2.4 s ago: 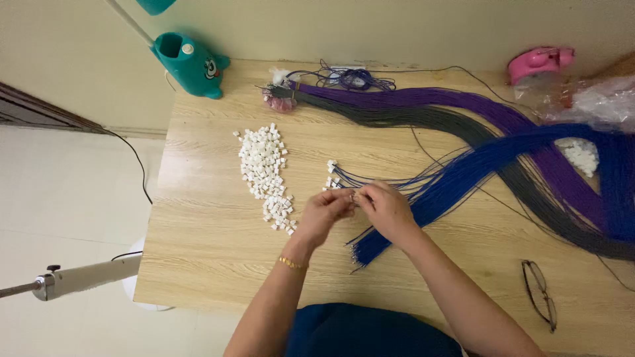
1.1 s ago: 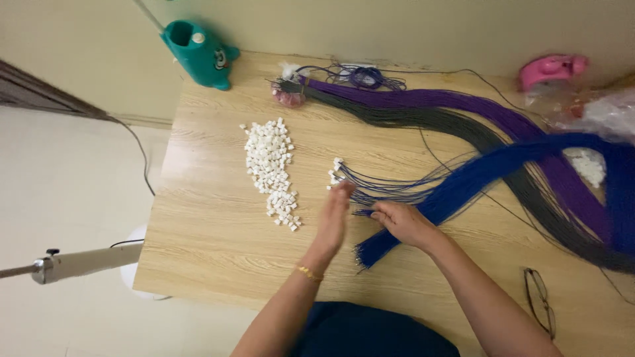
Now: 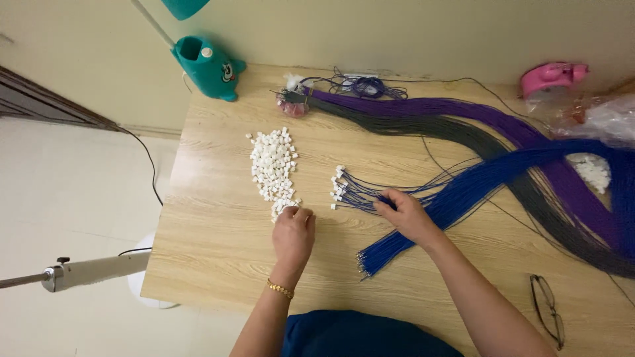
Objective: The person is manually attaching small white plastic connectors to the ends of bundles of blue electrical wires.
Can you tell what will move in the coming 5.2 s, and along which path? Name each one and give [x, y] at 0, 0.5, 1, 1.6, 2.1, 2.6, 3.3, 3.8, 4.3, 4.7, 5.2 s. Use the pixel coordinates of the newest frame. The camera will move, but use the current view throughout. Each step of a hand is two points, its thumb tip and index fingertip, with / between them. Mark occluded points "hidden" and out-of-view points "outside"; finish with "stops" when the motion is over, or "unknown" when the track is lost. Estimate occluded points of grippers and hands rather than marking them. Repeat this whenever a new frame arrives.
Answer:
small white plastic connector: hidden hidden [362, 202] [363, 204] [366, 204] [360, 205] [339, 222] stops
left hand: [311, 215]/[308, 214] [360, 205]/[364, 197] [359, 203]/[363, 196] [356, 204]/[363, 197] [360, 205]/[364, 199] [356, 206]/[361, 201] [308, 196]/[308, 194] [350, 195]/[360, 194] stops
right hand: [375, 205]/[375, 204] [375, 202]/[376, 203] [374, 203]/[377, 205] [373, 203]/[377, 200] [374, 203]/[380, 199] [378, 193]/[379, 189] [376, 199]/[379, 202] stops

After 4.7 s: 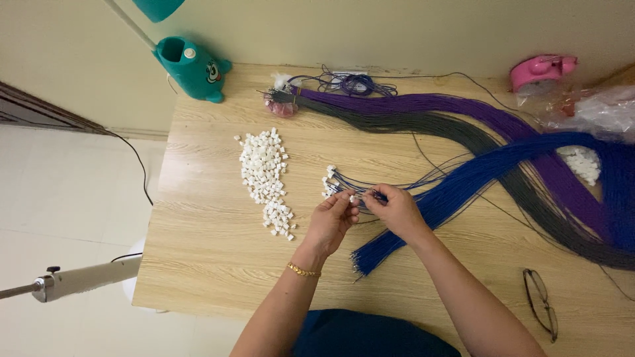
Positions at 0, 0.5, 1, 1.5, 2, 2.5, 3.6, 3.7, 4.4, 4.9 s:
left hand: [345, 195]/[353, 193] [345, 196]/[353, 195] [346, 196]/[354, 194] [351, 197]/[356, 195] [299, 201]/[295, 193] [300, 220]/[295, 218] [354, 201]/[357, 202] [352, 201]/[356, 199] [345, 200]/[352, 195] [344, 199]/[352, 195]
right hand: [365, 197]/[367, 195] [364, 198]/[368, 197] [365, 198]/[368, 196] [361, 199]/[368, 201] [379, 181]/[373, 181] [367, 199]/[370, 198] stops

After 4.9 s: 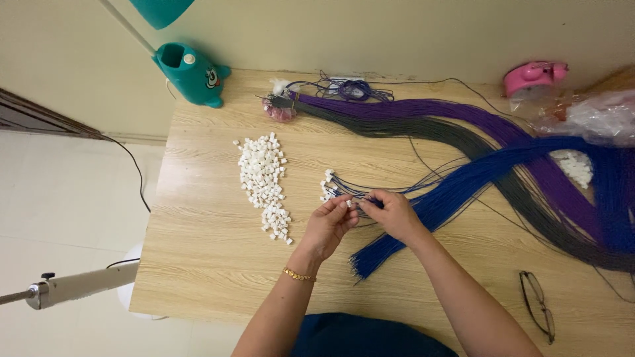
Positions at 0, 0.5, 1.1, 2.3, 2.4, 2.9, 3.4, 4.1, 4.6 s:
left hand: [343, 203]/[351, 198] [340, 200]/[347, 196] [343, 202]/[351, 199] [350, 205]/[356, 203] [350, 206]/[357, 203] [290, 227]/[285, 222] [302, 233]/[302, 226] [342, 198]/[349, 192] [345, 199]/[352, 196]
right hand: [362, 203]/[366, 204] [363, 204]/[368, 207] [363, 204]/[369, 204] [359, 206]/[365, 208] [360, 206]/[365, 207] [372, 191]/[374, 189] [361, 204]/[362, 203] [366, 202]/[368, 203] [366, 203]/[370, 205]

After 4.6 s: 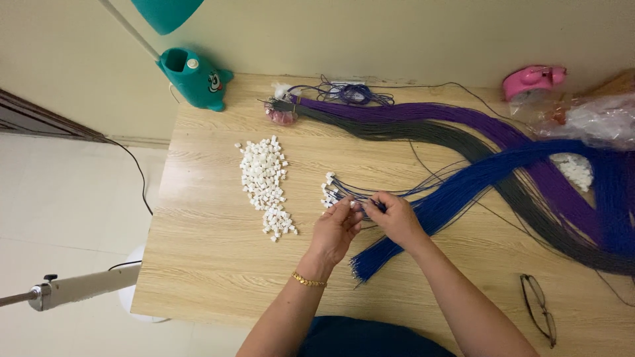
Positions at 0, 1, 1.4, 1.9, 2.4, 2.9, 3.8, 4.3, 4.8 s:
small white plastic connector: [352, 203] [356, 210] [349, 204] [343, 234] stops
left hand: [345, 201]/[353, 198] [350, 209]/[358, 206] [347, 208]/[351, 201] [300, 232]/[294, 224] [334, 218]/[337, 216] [350, 211]/[353, 206] [348, 210]/[351, 204] [351, 213]/[356, 210] [295, 225]/[293, 213]
right hand: [366, 206]/[370, 208] [361, 211]/[369, 210] [362, 201]/[366, 204] [364, 205]/[365, 205] [363, 209]/[365, 208] [366, 207]/[364, 206] [363, 208]/[368, 212] [358, 212]/[364, 210] [366, 196]/[364, 192]

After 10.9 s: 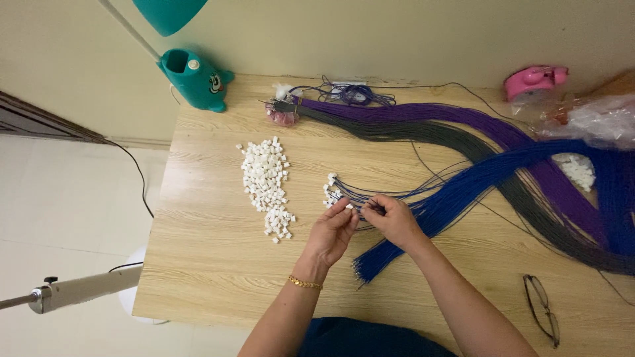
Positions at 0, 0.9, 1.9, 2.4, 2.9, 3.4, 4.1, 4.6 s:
left hand: [345, 209]/[347, 201] [346, 206]/[352, 196] [353, 213]/[357, 204] [306, 215]/[302, 202] [296, 216]/[294, 216] [343, 209]/[346, 200] stops
right hand: [363, 211]/[368, 213] [362, 210]/[369, 212] [360, 211]/[367, 214] [374, 195]/[369, 195] [366, 206]/[368, 205] [363, 207]/[361, 208] stops

